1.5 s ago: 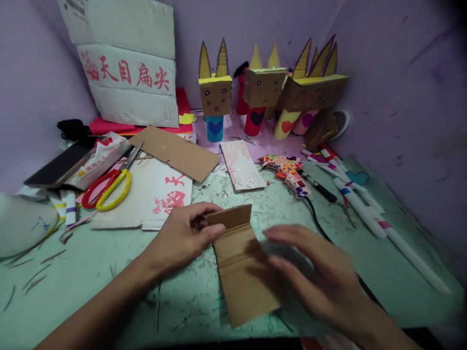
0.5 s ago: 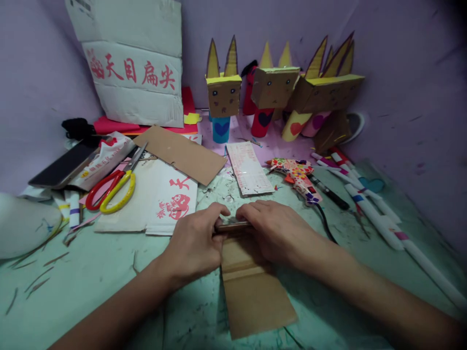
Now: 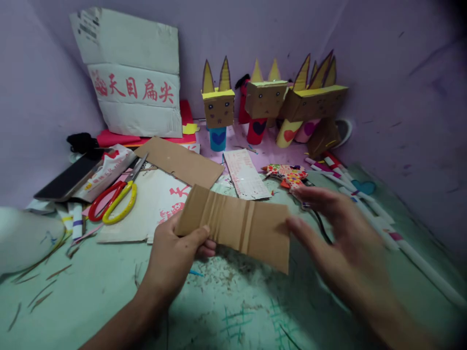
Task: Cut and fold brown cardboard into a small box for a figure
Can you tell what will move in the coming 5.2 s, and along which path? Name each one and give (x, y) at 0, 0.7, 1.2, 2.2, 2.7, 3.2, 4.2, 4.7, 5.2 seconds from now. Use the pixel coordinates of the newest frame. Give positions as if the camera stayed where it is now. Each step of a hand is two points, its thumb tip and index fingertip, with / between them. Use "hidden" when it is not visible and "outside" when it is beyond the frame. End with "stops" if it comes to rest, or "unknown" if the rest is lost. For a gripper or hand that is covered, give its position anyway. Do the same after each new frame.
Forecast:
brown cardboard strip with plain white back: (235, 226) (246, 272) (247, 271) (270, 296) (254, 320) (245, 241) (246, 250) (243, 231) (238, 230)
left hand: (212, 227)/(204, 221) (205, 298)/(230, 289) (229, 297)/(243, 293) (233, 310)/(261, 304) outside/(244, 346) (213, 270)/(234, 255) (224, 271)/(241, 264) (227, 246)/(220, 263) (221, 241)/(220, 259)
right hand: (284, 222)/(291, 200) (272, 287)/(252, 290) (276, 298)/(256, 287) (306, 310)/(307, 310) outside/(269, 338) (284, 273)/(264, 253) (273, 285)/(256, 266) (257, 245)/(267, 257) (245, 232)/(268, 245)

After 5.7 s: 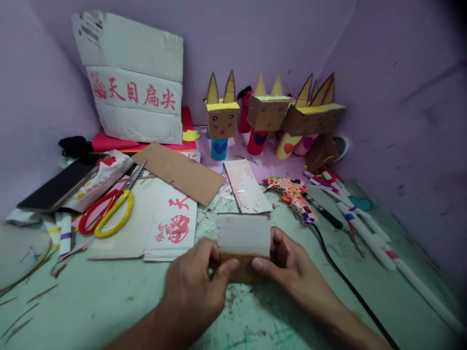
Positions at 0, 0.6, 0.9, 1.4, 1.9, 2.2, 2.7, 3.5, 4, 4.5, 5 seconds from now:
brown cardboard strip with plain white back: (244, 249) (227, 248) (225, 249) (243, 276) (243, 289) (239, 290) (242, 289) (243, 284) (242, 279) (233, 258) (233, 256)
left hand: (228, 256)/(221, 265) (235, 269)/(217, 233) (232, 249)/(230, 234) (224, 273)/(219, 260) (223, 272)/(238, 271) (207, 302)/(243, 277) (209, 298)/(236, 281) (227, 315)/(243, 283) (247, 330)/(240, 284) (217, 261)/(216, 279) (211, 263)/(215, 278)
right hand: (254, 253)/(270, 251) (232, 239)/(226, 250) (229, 238)/(226, 247) (275, 246)/(261, 231) (254, 274)/(261, 285) (281, 298)/(251, 286) (274, 285)/(251, 279) (268, 308)/(245, 285) (268, 306)/(246, 289) (244, 257)/(241, 248) (237, 255)/(240, 213)

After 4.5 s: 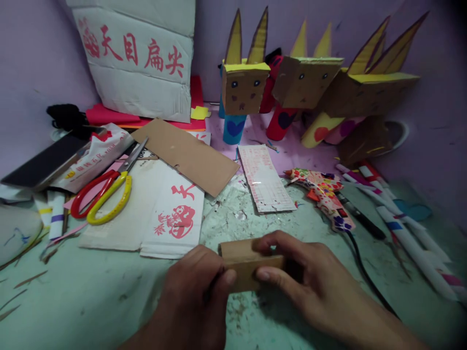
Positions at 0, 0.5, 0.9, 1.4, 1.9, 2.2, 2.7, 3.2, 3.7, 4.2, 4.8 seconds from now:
brown cardboard strip with plain white back: (247, 265) (246, 263) (258, 264) (255, 289) (209, 266) (232, 280) (225, 317) (224, 260) (217, 252) (160, 179) (171, 199)
left hand: (227, 268)/(224, 290) (218, 268)/(223, 286) (229, 274)/(225, 256) (247, 295)/(245, 276) (195, 251)/(196, 247) (215, 261)/(212, 258) (258, 336)/(240, 322) (219, 251)/(213, 242) (206, 253)/(208, 230) (143, 169)/(152, 180) (153, 197)/(165, 195)
right hand: (260, 266)/(256, 252) (250, 260)/(257, 210) (249, 282)/(259, 262) (233, 312)/(267, 288) (349, 249)/(251, 262) (273, 303)/(239, 248) (245, 254)/(251, 282) (262, 251)/(235, 243) (260, 250)/(243, 234) (252, 206)/(276, 200) (289, 309)/(296, 279)

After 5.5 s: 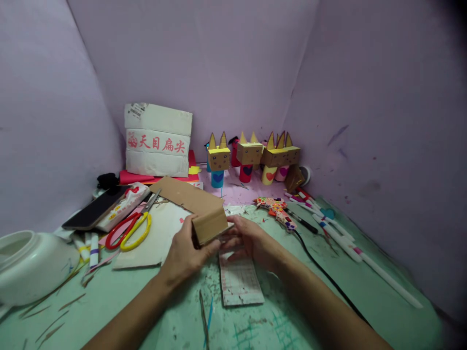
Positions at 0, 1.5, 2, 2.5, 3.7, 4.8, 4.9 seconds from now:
brown cardboard strip with plain white back: (210, 225) (197, 223) (177, 211) (176, 214) (178, 220) stops
cardboard strip with red-printed white side: (239, 272) (238, 264) (236, 311) (237, 275) (251, 253) (247, 253) (248, 262)
left hand: (220, 240)/(207, 218) (180, 208)/(180, 210) (157, 197)/(159, 202) (157, 202)/(159, 203) (219, 267)/(237, 261) (217, 286)/(237, 281) (215, 302)/(233, 298)
right hand: (231, 216)/(223, 222) (233, 246)/(246, 241) outside/(232, 327) (236, 244)/(241, 249) (243, 238)/(238, 232) (251, 233)/(243, 243) (254, 239)/(248, 244)

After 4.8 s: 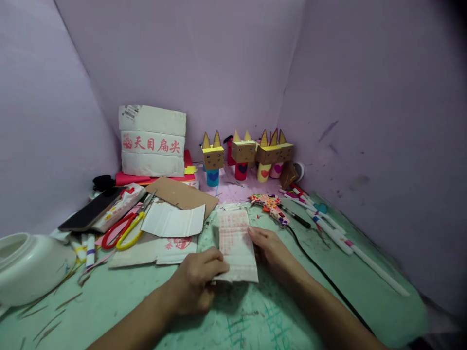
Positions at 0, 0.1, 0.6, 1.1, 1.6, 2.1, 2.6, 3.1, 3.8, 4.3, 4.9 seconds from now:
brown cardboard strip with plain white back: (173, 219) (173, 219) (173, 219) (173, 219) (173, 219) (173, 219) (173, 219) (173, 219) (218, 215) (239, 236) (235, 237)
cardboard strip with red-printed white side: (236, 247) (239, 257) (241, 264) (244, 268) (243, 260) (243, 263) (242, 264) (239, 263) (241, 261) (240, 265) (238, 266)
left hand: (210, 281)/(229, 275) (208, 296)/(226, 292) (210, 300)/(230, 287) (218, 299)/(236, 273) (236, 278)/(231, 284) (227, 259)/(223, 236) (230, 260)/(233, 243) (162, 211)/(157, 206) (194, 228)/(188, 226) (208, 271)/(215, 245) (215, 257)/(214, 222)
right hand: (243, 229)/(236, 239) (246, 234)/(241, 240) (243, 241)/(239, 222) (246, 249)/(239, 245) (256, 305)/(239, 229) (248, 282)/(237, 239) (245, 266)/(238, 246) (244, 266)/(236, 244) (245, 267)/(245, 222) (249, 269)/(249, 223) (244, 277)/(250, 218)

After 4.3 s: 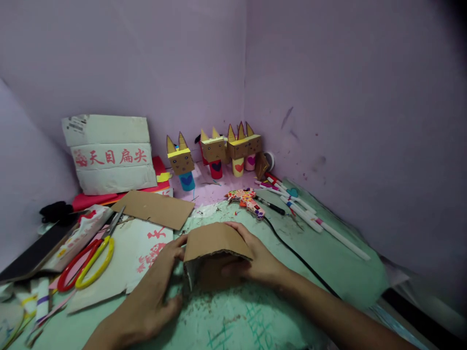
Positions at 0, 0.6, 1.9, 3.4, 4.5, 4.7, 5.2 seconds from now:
brown cardboard strip with plain white back: (215, 241) (211, 244) (213, 259) (212, 252) (207, 251) (198, 238) (194, 232)
cardboard strip with red-printed white side: (216, 273) (214, 275) (216, 285) (211, 280) (203, 273) (196, 260) (193, 249)
left hand: (183, 290)/(188, 259) (186, 273)/(185, 233) (206, 289)/(206, 244) (212, 282)/(194, 230) (204, 277)/(201, 234) (191, 257)/(184, 222) (163, 226)/(183, 217)
right hand: (225, 276)/(223, 226) (220, 286)/(223, 220) (227, 323)/(220, 239) (197, 290)/(215, 226) (193, 273)/(206, 238) (186, 258)/(200, 223) (194, 215)/(191, 222)

